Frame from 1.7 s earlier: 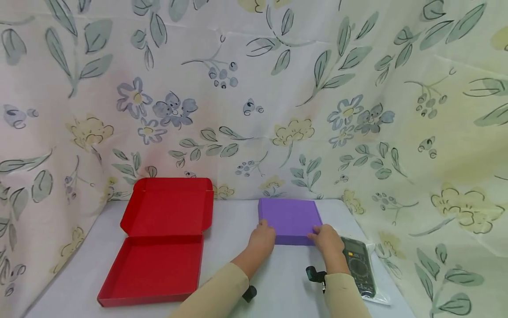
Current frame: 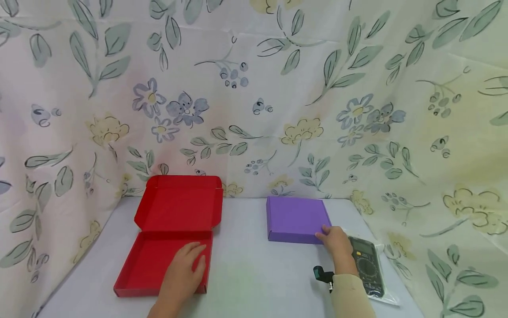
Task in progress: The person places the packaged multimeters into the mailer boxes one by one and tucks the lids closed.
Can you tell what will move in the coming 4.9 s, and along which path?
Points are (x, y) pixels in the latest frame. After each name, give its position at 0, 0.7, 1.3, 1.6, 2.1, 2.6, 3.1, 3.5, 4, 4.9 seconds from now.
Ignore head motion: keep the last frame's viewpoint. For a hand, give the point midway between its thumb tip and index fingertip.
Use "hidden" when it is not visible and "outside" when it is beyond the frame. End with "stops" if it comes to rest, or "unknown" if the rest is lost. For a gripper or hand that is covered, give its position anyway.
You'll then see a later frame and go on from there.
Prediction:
red mailer box: (175, 234) (175, 234) (175, 234) (176, 234) (176, 234) (179, 236) (182, 235) (181, 235) (182, 235) (200, 239)
left hand: (205, 254) (131, 256) (121, 269) (124, 273) (123, 272) (127, 271) (128, 270) (128, 270) (128, 269) (151, 275)
right hand: (322, 232) (322, 232) (322, 232) (322, 231) (321, 232) (340, 234) (364, 261) (360, 267) stops

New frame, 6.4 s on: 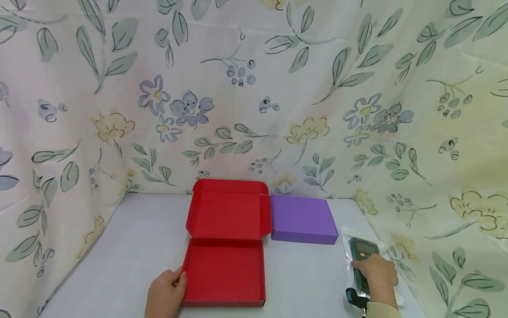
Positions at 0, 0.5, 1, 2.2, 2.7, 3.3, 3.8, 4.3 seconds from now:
multimeter in plastic bag: (370, 266) (369, 267) (367, 270) (366, 275) (368, 277) (370, 278) (370, 278) (362, 277)

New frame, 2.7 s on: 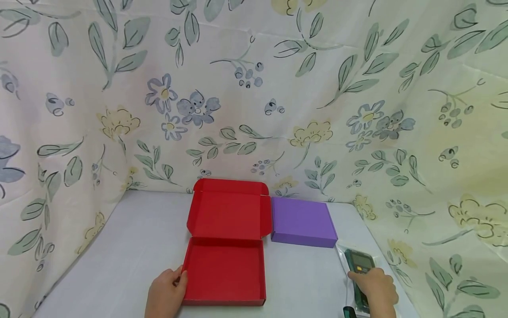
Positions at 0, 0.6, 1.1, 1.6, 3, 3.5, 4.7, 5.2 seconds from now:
multimeter in plastic bag: (367, 280) (369, 281) (370, 281) (362, 280) (339, 274) (331, 273) (319, 273) (313, 271)
right hand: (362, 281) (364, 281) (365, 282) (359, 278) (338, 270) (331, 271) (320, 272) (313, 271)

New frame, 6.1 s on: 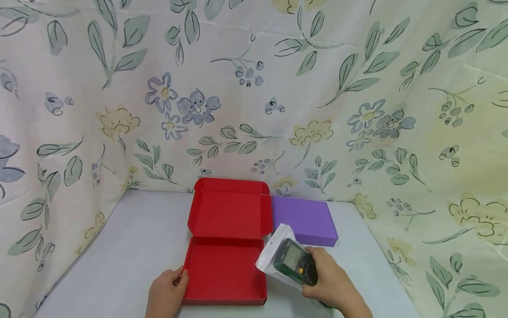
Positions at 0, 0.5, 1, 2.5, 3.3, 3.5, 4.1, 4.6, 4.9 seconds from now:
multimeter in plastic bag: (304, 269) (295, 270) (287, 270) (268, 273) (257, 272) (256, 271) (250, 269) (245, 267) (242, 266)
right hand: (304, 270) (295, 270) (287, 271) (262, 278) (253, 276) (251, 276) (246, 273) (242, 272) (239, 271)

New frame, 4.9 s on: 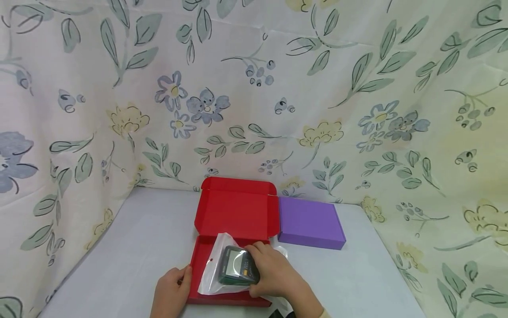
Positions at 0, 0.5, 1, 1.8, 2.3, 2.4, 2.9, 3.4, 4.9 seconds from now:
multimeter in plastic bag: (249, 268) (245, 268) (241, 266) (238, 265) (234, 267) (234, 267) (233, 268) (231, 269) (230, 271)
right hand: (246, 272) (242, 273) (237, 272) (233, 271) (231, 273) (231, 274) (229, 274) (228, 275) (227, 278)

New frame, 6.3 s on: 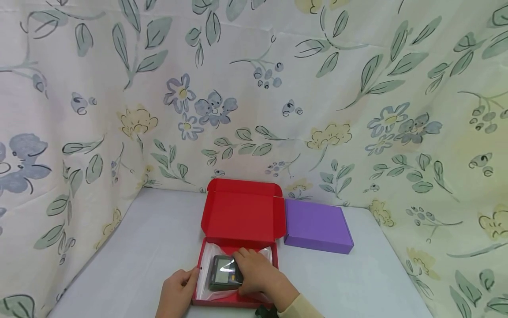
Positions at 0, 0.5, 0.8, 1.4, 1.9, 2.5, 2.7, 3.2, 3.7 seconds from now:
left hand: (197, 273) (197, 273) (196, 273) (197, 273) (198, 273) (199, 268) (200, 266) (202, 254) (198, 239)
right hand: (234, 279) (233, 278) (233, 279) (234, 279) (235, 279) (238, 273) (240, 268) (246, 258) (255, 246)

